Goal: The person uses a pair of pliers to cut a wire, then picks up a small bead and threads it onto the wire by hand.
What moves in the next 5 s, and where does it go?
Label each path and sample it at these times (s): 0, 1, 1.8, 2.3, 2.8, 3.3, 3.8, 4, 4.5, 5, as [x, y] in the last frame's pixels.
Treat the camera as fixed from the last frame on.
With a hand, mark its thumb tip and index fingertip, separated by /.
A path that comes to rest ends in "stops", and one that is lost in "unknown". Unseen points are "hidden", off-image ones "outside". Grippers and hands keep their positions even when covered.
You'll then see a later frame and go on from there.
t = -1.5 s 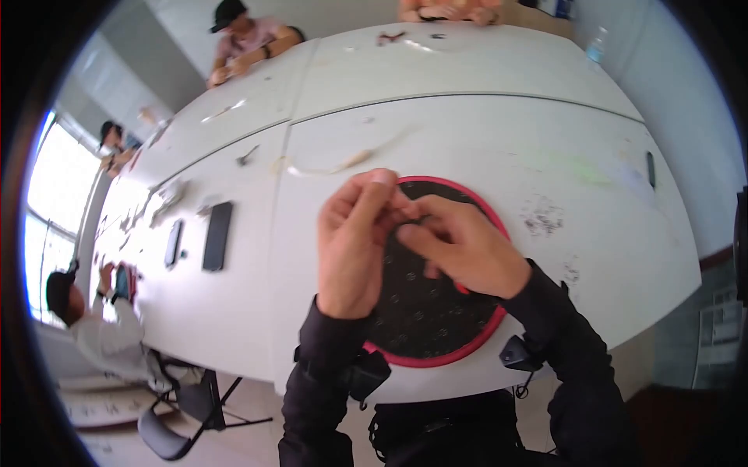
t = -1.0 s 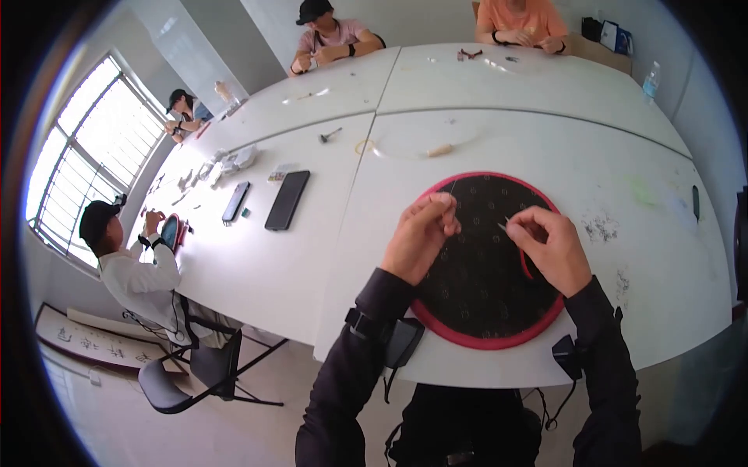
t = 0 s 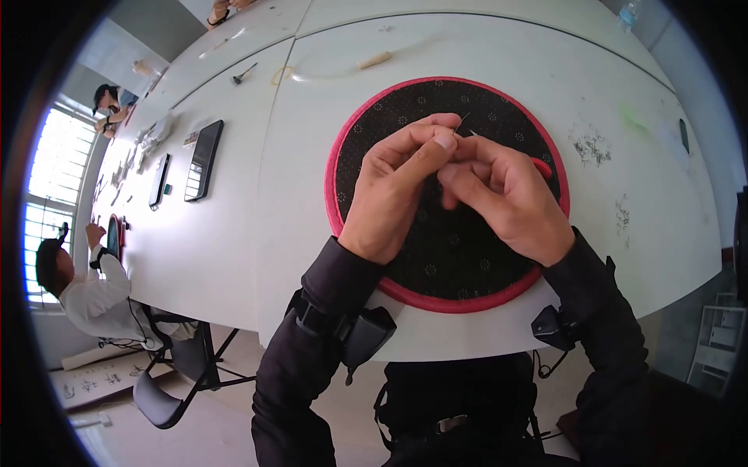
thin metal wire: [459, 126] [451, 136] [478, 173] [385, 107] [463, 153] [477, 157] [471, 155] [473, 162] [477, 174] [467, 163]
left hand: [436, 139]/[456, 141] [426, 135]/[441, 143] [463, 168]/[466, 177] [370, 112]/[389, 118] [443, 151]/[451, 156] [458, 156]/[463, 161] [457, 166]/[455, 166] [458, 173]/[452, 168] [461, 180]/[456, 173] [456, 174]/[456, 167]
right hand: [446, 175]/[436, 165] [481, 141]/[479, 142] [548, 105]/[521, 89] [500, 136]/[482, 118] [549, 109]/[523, 99] [504, 142]/[482, 133] [500, 130]/[492, 133] [489, 146]/[489, 152] [489, 171]/[495, 173] [476, 166]/[479, 169]

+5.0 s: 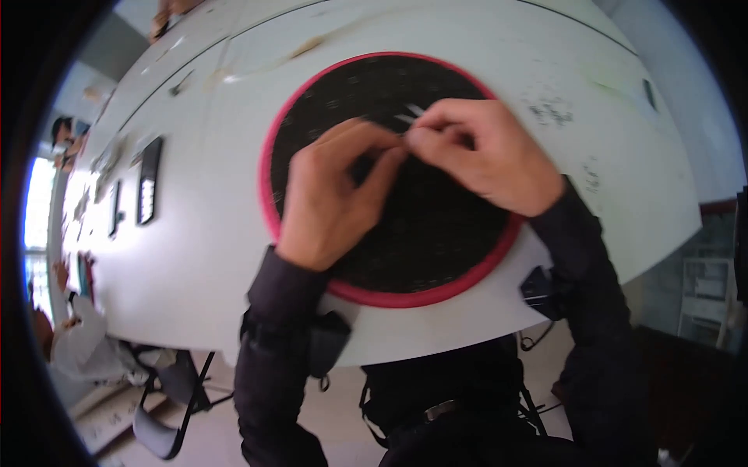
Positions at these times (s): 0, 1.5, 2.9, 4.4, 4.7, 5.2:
thin metal wire: [406, 140] [407, 146] [400, 126] [404, 125] [392, 130] [405, 142]
left hand: [394, 154]/[392, 146] [397, 153]/[391, 146] [380, 128]/[391, 130] [391, 128]/[392, 125] [380, 124]/[377, 124] [402, 153]/[396, 148]
right hand: [416, 142]/[421, 145] [415, 141]/[421, 153] [420, 122]/[422, 130] [417, 126]/[418, 135] [407, 150]/[413, 148] [413, 139]/[415, 137]

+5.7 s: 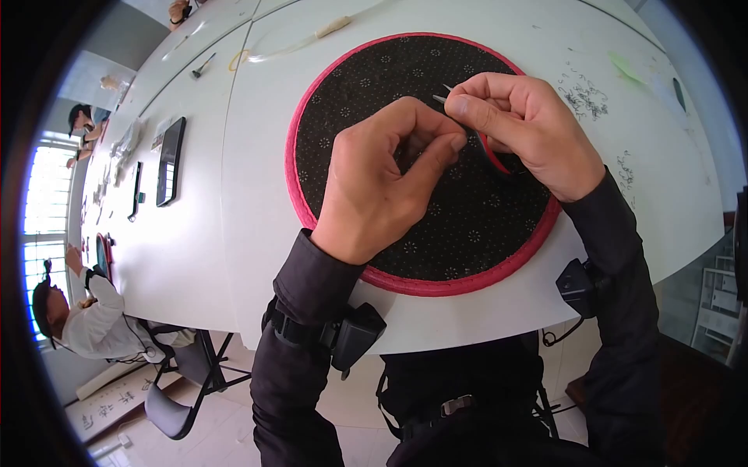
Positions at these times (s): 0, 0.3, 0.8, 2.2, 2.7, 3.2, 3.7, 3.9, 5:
thin metal wire: [458, 126] [451, 117] [432, 115] [433, 117] [454, 122] [431, 112] [456, 130] [448, 116] [444, 116]
left hand: [450, 143]/[446, 137] [443, 127]/[437, 125] [419, 112]/[413, 110] [421, 116]/[417, 114] [448, 138]/[444, 134] [417, 110]/[411, 109] [449, 147]/[443, 143] [439, 126]/[432, 126] [438, 122]/[431, 123]
right hand: [457, 105]/[450, 114] [453, 112]/[450, 125] [445, 129]/[450, 131] [445, 125]/[447, 125] [456, 108]/[449, 118] [441, 123]/[442, 131] [452, 112]/[449, 123] [450, 119]/[449, 133] [449, 121]/[447, 135]

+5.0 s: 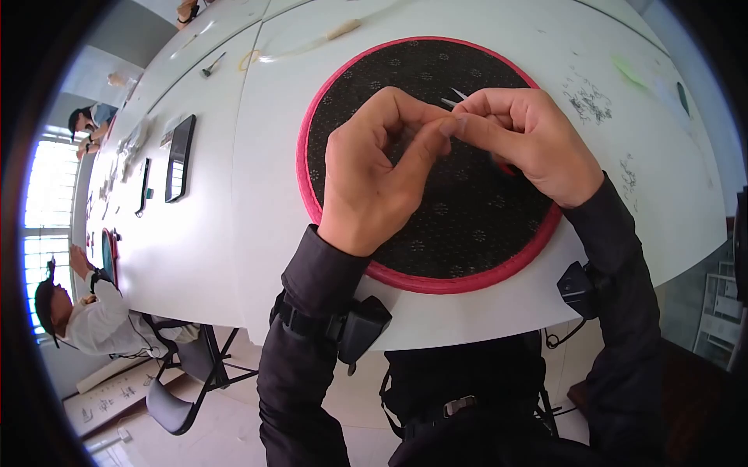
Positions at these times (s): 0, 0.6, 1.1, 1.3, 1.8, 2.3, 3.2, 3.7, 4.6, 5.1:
left hand: [447, 125]/[440, 126] [451, 124]/[445, 124] [436, 118]/[431, 114] [432, 115]/[426, 116] [427, 116]/[420, 110] [428, 113]/[421, 106] [429, 119]/[426, 116] [456, 142]/[453, 138] [441, 121]/[434, 118] [430, 118]/[424, 118]
right hand: [457, 124]/[455, 138] [461, 113]/[456, 124] [477, 100]/[463, 114] [475, 94]/[462, 113] [462, 113]/[452, 128] [457, 109]/[454, 122] [461, 127]/[466, 122] [464, 113]/[459, 117] [457, 122]/[457, 137] [458, 124]/[458, 132]

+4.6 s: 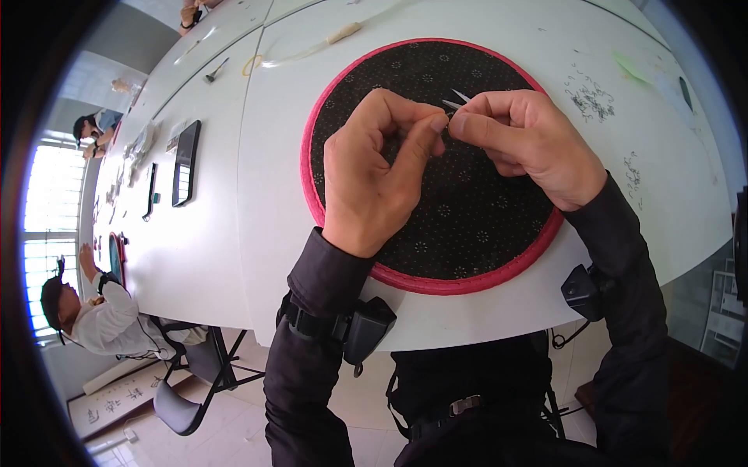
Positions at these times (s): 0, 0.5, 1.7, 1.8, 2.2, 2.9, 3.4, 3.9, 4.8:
thin metal wire: [449, 120] [441, 119] [461, 123] [461, 123] [461, 128] [436, 94] [442, 92] [445, 107] [439, 103]
left hand: [439, 123]/[432, 120] [428, 121]/[423, 120] [459, 132]/[452, 137] [461, 134]/[453, 139] [463, 136]/[454, 146] [419, 102]/[422, 105] [420, 99]/[426, 103] [436, 107]/[434, 107] [423, 99]/[420, 101]
right hand: [454, 124]/[456, 139] [456, 126]/[457, 134] [461, 110]/[463, 119] [462, 107]/[461, 116] [460, 107]/[458, 113] [459, 124]/[463, 126] [466, 110]/[468, 114] [469, 113]/[458, 85] [465, 114]/[468, 122]

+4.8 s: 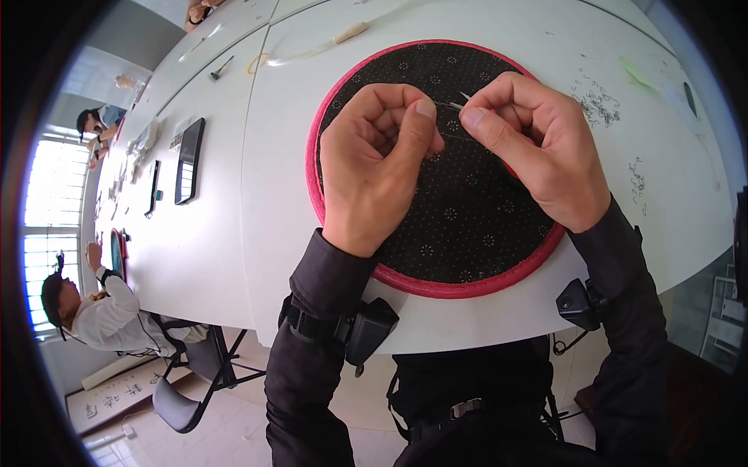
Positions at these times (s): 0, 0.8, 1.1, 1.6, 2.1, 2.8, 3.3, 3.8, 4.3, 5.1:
thin metal wire: [448, 106] [464, 98] [461, 98] [451, 112] [459, 107] [460, 116] stops
right hand: [474, 118]/[477, 126] [502, 79]/[493, 92] [510, 79]/[492, 88] [465, 118]/[459, 101] [490, 84]/[480, 97] [475, 104]/[470, 115] [475, 113]/[474, 120] [470, 117]/[469, 128] stops

